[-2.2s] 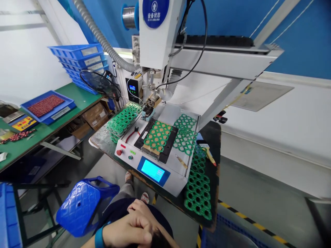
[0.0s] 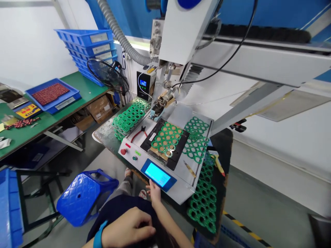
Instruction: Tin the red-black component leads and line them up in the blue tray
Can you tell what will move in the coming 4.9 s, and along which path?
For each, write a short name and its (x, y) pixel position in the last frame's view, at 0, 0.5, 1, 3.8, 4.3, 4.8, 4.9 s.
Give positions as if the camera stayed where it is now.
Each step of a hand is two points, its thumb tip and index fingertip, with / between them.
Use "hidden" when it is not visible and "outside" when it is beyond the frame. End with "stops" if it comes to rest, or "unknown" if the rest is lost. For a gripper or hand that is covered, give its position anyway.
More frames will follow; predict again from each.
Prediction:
left hand: (157, 232)/(148, 239) (159, 228)/(153, 234) (161, 220)/(158, 226) (161, 235)/(155, 234) (154, 203)/(156, 203) (147, 166)/(145, 168) (138, 151)/(137, 156)
right hand: (150, 180)/(148, 183) (151, 179)/(149, 186) (151, 178)/(148, 185) (153, 206)/(154, 208) (150, 188)/(147, 186) (172, 142)/(170, 145) (171, 142)/(170, 145)

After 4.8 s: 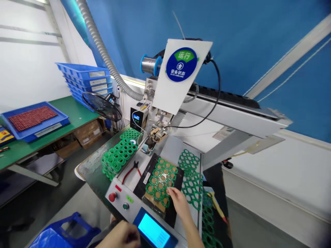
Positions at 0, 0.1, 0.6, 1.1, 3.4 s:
left hand: (141, 229)/(138, 232) (129, 202)/(128, 209) (123, 211)/(121, 212) (127, 206)/(125, 213) (127, 217)/(126, 212)
right hand: (168, 188)/(166, 190) (167, 188)/(166, 190) (169, 194)/(167, 199) (126, 235)/(124, 245) unknown

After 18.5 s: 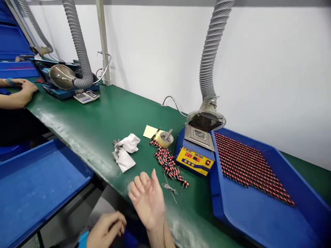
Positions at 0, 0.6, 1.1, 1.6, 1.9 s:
left hand: (127, 223)/(128, 229) (121, 244)/(125, 233) (120, 230)/(126, 231) (133, 241)/(130, 233) (130, 239)/(130, 236)
right hand: (155, 167)/(147, 184) (128, 185)/(118, 214) (126, 185)/(119, 211) (132, 185)/(123, 209) (135, 192)/(123, 215)

